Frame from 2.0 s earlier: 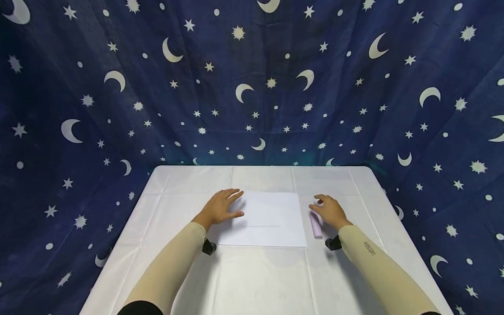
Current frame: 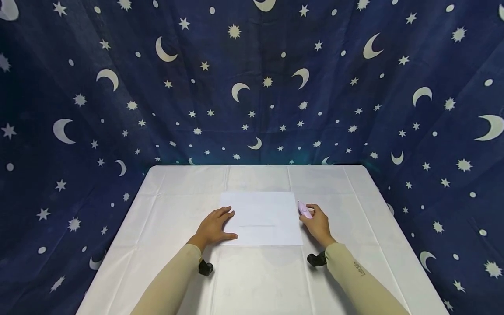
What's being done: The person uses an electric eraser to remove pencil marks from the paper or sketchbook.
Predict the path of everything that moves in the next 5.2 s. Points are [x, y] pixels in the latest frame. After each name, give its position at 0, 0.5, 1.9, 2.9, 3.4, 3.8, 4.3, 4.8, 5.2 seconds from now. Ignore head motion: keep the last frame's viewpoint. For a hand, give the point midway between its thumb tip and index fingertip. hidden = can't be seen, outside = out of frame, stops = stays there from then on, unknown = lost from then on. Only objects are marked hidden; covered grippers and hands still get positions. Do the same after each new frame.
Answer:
lilac electric eraser: [305, 211] [298, 214] [285, 226] [283, 228] [283, 229] [282, 228] [281, 227] [285, 230] [284, 230]
right hand: [306, 213] [298, 213] [288, 224] [286, 227] stops

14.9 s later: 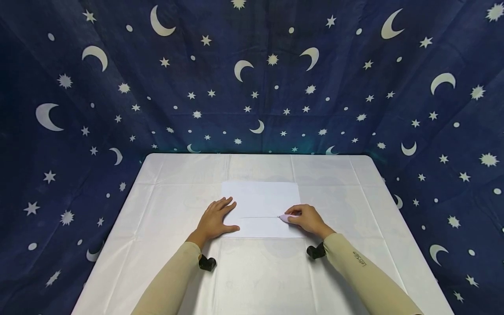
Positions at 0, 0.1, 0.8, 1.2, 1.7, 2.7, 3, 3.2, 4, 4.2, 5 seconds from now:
lilac electric eraser: [287, 218] [288, 218] [289, 218] [292, 219] [296, 208] [296, 210] [300, 210] [297, 209] stops
right hand: [289, 218] [289, 218] [290, 219] [293, 219] [296, 209] [297, 211] [299, 210] [298, 210] stops

